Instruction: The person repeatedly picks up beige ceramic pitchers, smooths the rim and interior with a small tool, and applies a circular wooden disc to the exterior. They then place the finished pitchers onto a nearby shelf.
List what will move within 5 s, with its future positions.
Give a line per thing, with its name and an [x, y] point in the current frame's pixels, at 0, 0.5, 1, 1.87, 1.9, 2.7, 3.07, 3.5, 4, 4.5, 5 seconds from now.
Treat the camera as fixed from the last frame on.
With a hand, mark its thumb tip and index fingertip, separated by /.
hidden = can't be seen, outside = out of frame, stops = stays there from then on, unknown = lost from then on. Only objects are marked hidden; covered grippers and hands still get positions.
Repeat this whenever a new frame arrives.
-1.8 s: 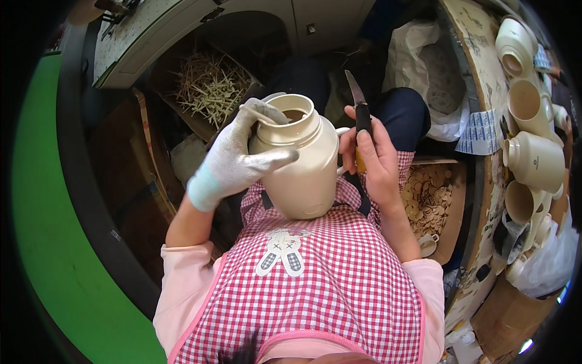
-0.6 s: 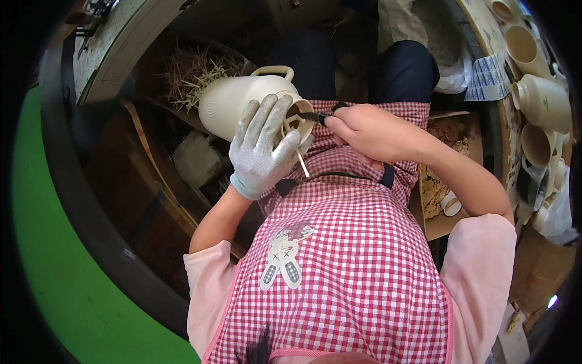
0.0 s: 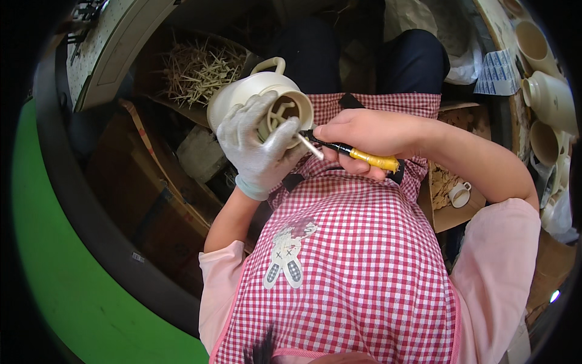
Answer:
beige pitcher with handle: [255, 102] [237, 87] [137, 99] [237, 62] [235, 63] [290, 58] [249, 55] [313, 90] [238, 133] [349, 147] [387, 86]
knife with yellow and black handle: [346, 150] [303, 130] [482, 93] [508, 33] stops
cross-shaped plastic sprue: [296, 135] [269, 121] hidden hidden hidden hidden hidden hidden hidden hidden hidden
left hand: [305, 138]/[292, 126] [282, 102]/[262, 106] [114, 101]/[92, 118] [190, 63]/[132, 56] [199, 64]/[129, 59] [327, 105]/[265, 22] [302, 97]/[246, 27] [309, 37]/[307, 19] [155, 127]/[178, 111] [320, 47]/[334, 41] [266, 113]/[310, 123]
right hand: [318, 132]/[334, 160] [282, 113]/[294, 133] [486, 63]/[468, 75] [449, 56]/[448, 55] [449, 54]/[447, 52] [313, 108]/[284, 92] [331, 117]/[271, 105] unknown

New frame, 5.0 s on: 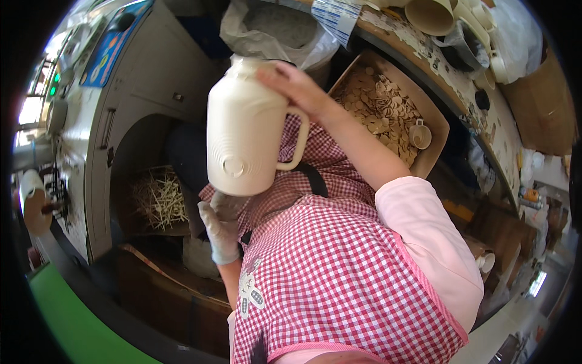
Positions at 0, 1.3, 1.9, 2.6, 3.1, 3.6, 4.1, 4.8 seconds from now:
beige pitcher with handle: [246, 129] [222, 127] [224, 130] [225, 133] [221, 133] [222, 127] [212, 124] [204, 131]
round wooden disc: hidden [240, 140] [240, 148] [247, 152] [234, 150] [225, 145] [203, 137] [202, 125]
left hand: [196, 206]/[231, 192] [231, 156]/[233, 142] [232, 156]/[229, 144] [235, 155]/[229, 146] [228, 156]/[224, 143] [230, 150]/[221, 140] [208, 148]/[205, 135] [202, 146]/[215, 135]
right hand: [257, 73]/[254, 71] [244, 135]/[250, 136] [241, 145]/[251, 145] [245, 143]/[263, 138] [234, 145]/[254, 123] [232, 141]/[251, 124] outside [238, 125]/[202, 119]

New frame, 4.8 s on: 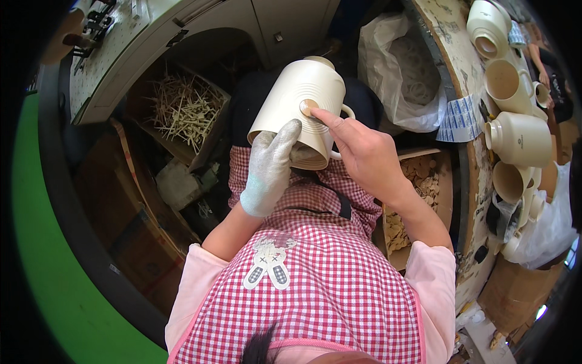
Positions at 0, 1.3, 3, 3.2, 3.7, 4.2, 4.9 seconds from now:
beige pitcher with handle: [300, 109] [286, 110] hidden hidden hidden hidden hidden
beige pitcher with handle: hidden hidden hidden hidden outside outside [469, 52]
round wooden disc: [308, 107] [255, 128] hidden hidden hidden hidden hidden
left hand: [290, 124]/[303, 119] [248, 128]/[247, 109] unknown
right hand: [336, 138]/[317, 107] [399, 45]/[400, 45] unknown

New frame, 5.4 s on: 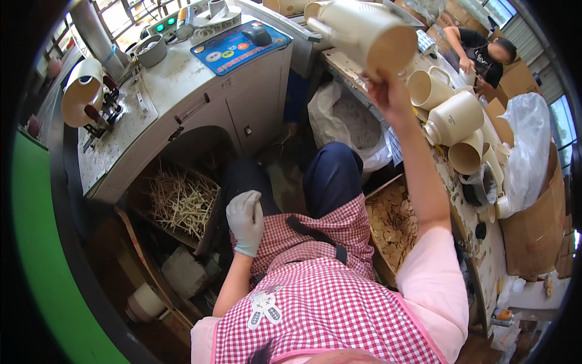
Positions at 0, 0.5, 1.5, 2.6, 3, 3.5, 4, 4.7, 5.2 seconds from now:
beige pitcher with handle: [368, 36] [331, 11] [325, 25] hidden hidden hidden hidden hidden hidden
beige pitcher with handle: [145, 303] [145, 303] [145, 303] [145, 303] [132, 289] [228, 273] [294, 225] [240, 205] [256, 217]
knife with yellow and black handle: hidden hidden hidden hidden hidden [406, 102] [406, 102] [336, 150] [263, 201]
cross-shaped plastic sprue: hidden hidden hidden hidden [128, 297] [154, 288] [239, 185] [231, 204] [247, 223]
left hand: [258, 202]/[259, 195] [261, 200]/[263, 192] [260, 208]/[261, 198] [126, 304]/[124, 311] [139, 294]/[130, 300] [186, 314]/[149, 271] [262, 190]/[257, 185] [247, 230]/[233, 209] [262, 233]/[252, 217]
right hand: [381, 67]/[370, 69] [342, 21]/[334, 22] [336, 21]/[338, 20] [308, 181]/[318, 180] [264, 201]/[273, 197] [236, 211]/[224, 196] [379, 124]/[377, 122] [308, 166]/[303, 165] [272, 206]/[280, 192]

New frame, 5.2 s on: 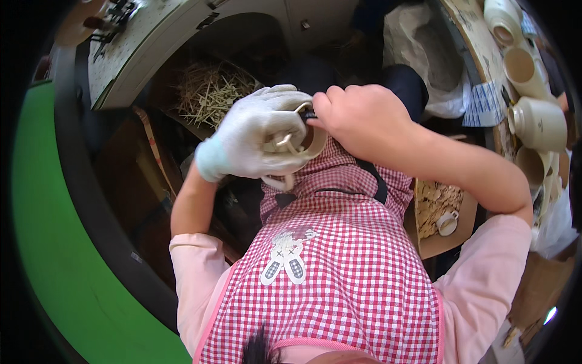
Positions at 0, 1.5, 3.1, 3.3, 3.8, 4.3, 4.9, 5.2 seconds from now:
beige pitcher with handle: [80, 23] [80, 23] [80, 23] [80, 23] [80, 23] [88, 9] hidden hidden
beige pitcher with handle: [298, 136] [133, 109] [303, 112] [295, 113] [319, 72] [323, 115] [352, 115] [355, 120]
knife with yellow and black handle: [312, 116] [487, 60] [491, 69] stops
left hand: [302, 159]/[293, 136] [102, 133]/[76, 140] [333, 156]/[299, 82] [344, 159]/[312, 80] [249, 95]/[287, 77] [306, 137]/[325, 107] [303, 143]/[324, 118] [306, 145]/[324, 120]
right hand: [321, 126]/[336, 111] [488, 58]/[491, 52] [320, 152]/[308, 134] [341, 168]/[343, 156] [388, 16]/[388, 30] outside unknown

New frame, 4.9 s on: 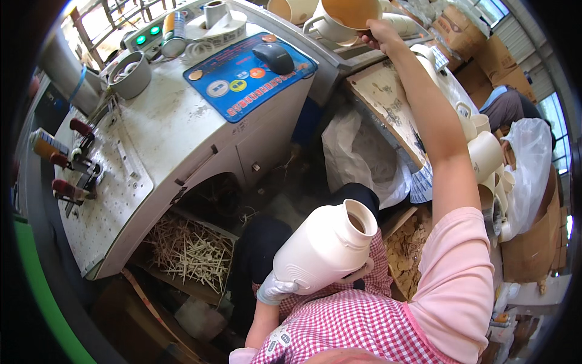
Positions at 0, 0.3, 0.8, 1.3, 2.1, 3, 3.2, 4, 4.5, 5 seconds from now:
beige pitcher with handle: [323, 248] [327, 250] [329, 252] [319, 248] [317, 241] [311, 237] [315, 237] [312, 244] [307, 240] [315, 241]
round wooden disc: hidden hidden hidden hidden [400, 225] [335, 259] [334, 260] [321, 263] [311, 260] [318, 259]
left hand: [294, 288]/[300, 257] [298, 289]/[301, 259] [298, 291]/[302, 261] [291, 281]/[287, 254] [304, 268]/[302, 252] [320, 265]/[311, 252] [322, 266]/[314, 252] [319, 266]/[306, 252] [306, 266]/[300, 249] [325, 264]/[307, 247]
right hand: [365, 24]/[355, 26] [371, 33]/[366, 42] [316, 32]/[330, 32] [391, 103]/[389, 115] [400, 227]/[399, 226] [341, 254]/[340, 255] [338, 256]/[340, 257] [321, 259]/[338, 251] [318, 257]/[340, 243] [333, 252]/[341, 241]

